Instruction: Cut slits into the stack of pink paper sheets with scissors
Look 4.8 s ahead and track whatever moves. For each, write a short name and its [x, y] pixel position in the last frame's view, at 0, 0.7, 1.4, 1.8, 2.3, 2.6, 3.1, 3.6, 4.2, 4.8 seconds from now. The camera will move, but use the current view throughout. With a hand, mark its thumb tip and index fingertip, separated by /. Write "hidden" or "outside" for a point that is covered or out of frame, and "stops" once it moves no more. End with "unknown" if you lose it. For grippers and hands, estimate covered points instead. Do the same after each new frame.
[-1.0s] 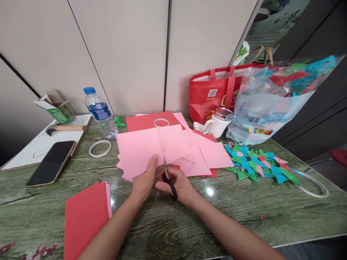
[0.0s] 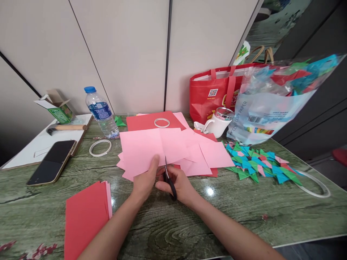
black-handled scissors: [168, 178] [168, 178] [170, 176] [170, 175] [170, 175] [172, 175] [172, 175] [172, 174] [193, 155] [186, 162]
creased pink paper sheet: [155, 150] [155, 150] [161, 150] [160, 150] [160, 149] [164, 151] [164, 152] [164, 151] [154, 165] [173, 144]
left hand: [156, 156]/[150, 154] [155, 155]/[149, 154] [159, 158]/[152, 153] [159, 159]/[158, 158] [160, 159]/[157, 158] [161, 160]/[156, 157] [162, 161]/[157, 159] [160, 159]/[158, 160] [152, 152]/[151, 157] [166, 164]/[164, 156]
right hand: [156, 189]/[157, 178] [155, 186]/[160, 182] [156, 184]/[164, 177] [157, 183]/[163, 177] [157, 181]/[162, 177] [157, 182]/[164, 179] [158, 179]/[164, 179] [158, 178]/[164, 178] [185, 151]/[184, 155] [183, 152]/[187, 156]

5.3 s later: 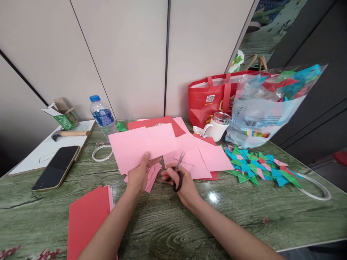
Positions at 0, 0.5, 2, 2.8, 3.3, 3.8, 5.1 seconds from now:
black-handled scissors: [177, 170] [166, 184] [169, 182] [169, 182] [169, 181] [169, 181] [172, 179]
creased pink paper sheet: [144, 145] [149, 149] [155, 152] [155, 151] [155, 151] [155, 151] [162, 154]
left hand: [151, 151]/[151, 147] [155, 160]/[154, 161] [158, 161]/[157, 164] [158, 161]/[155, 161] [158, 161]/[156, 163] [159, 161]/[157, 164] [163, 164]/[163, 169]
right hand: [167, 170]/[167, 169] [156, 195]/[156, 188] [157, 196]/[158, 180] [157, 192]/[159, 183] [157, 190]/[161, 185] [157, 188]/[161, 184] [158, 186]/[165, 182]

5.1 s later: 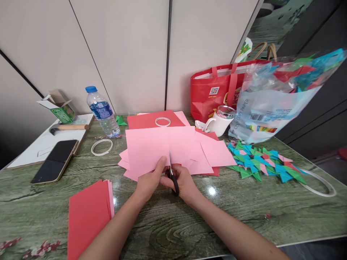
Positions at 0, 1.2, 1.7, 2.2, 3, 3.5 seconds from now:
black-handled scissors: [172, 174] [174, 173] [173, 172] [174, 171] [181, 161] [185, 160]
creased pink paper sheet: [162, 149] [166, 150] [166, 150] [166, 149] [166, 148] [167, 144]
right hand: [157, 182]/[165, 177] [159, 178]/[162, 177] [160, 177]/[165, 179] [162, 175]/[165, 176] [170, 162]/[170, 159] [174, 158]/[179, 159]

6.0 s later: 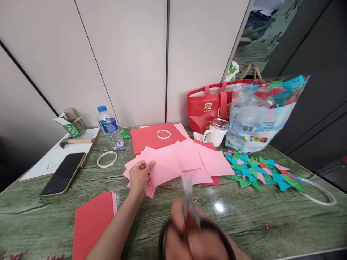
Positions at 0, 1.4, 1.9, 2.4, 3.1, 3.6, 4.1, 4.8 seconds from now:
black-handled scissors: [189, 213] [197, 161] [196, 162] [199, 162] [182, 172] [182, 178] [171, 189] [176, 187]
creased pink paper sheet: [169, 161] [179, 159] [179, 159] [181, 157] [170, 154] [155, 152] [157, 158] [162, 160]
right hand: [181, 203]/[173, 198] [185, 161]/[190, 159] [185, 161]/[190, 159] [189, 160]/[193, 159] [191, 175]/[178, 165] [173, 180]/[174, 168] [165, 202]/[161, 193] [168, 200]/[164, 187]

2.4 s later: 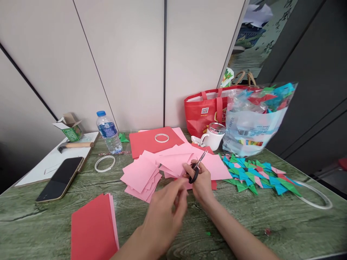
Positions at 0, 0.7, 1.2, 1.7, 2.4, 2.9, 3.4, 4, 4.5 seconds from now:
black-handled scissors: [197, 166] [180, 177] [180, 183] [169, 194] [173, 192] stops
creased pink paper sheet: [178, 162] [168, 159] [153, 157] [155, 162] [160, 165] stops
left hand: [185, 195]/[189, 187] [161, 172]/[164, 158] [154, 163]/[154, 162] [156, 170]/[158, 170] [162, 173]/[161, 172] stops
right hand: [186, 165]/[191, 163] [189, 179]/[176, 170] [170, 185]/[172, 172] [162, 207]/[159, 199] [165, 205]/[162, 192] [164, 204]/[163, 192] [164, 204]/[162, 191] [164, 202]/[163, 193] [164, 202]/[164, 194]

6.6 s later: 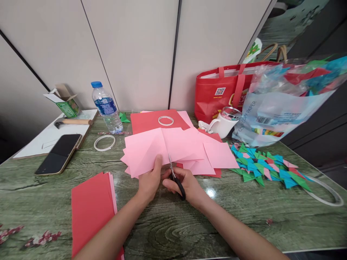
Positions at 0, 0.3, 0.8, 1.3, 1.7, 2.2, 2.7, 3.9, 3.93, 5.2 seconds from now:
creased pink paper sheet: [164, 147] [164, 147] [164, 147] [169, 150] [168, 151] [168, 151] [168, 151] [170, 152] stops
left hand: [158, 156]/[156, 153] [158, 156]/[156, 153] [159, 156]/[156, 154] [164, 160]/[165, 161] [165, 160]/[168, 167] [164, 159]/[166, 162] [164, 159]/[164, 159] [166, 162]/[167, 164] [166, 162]/[166, 163] [170, 164]/[173, 179]

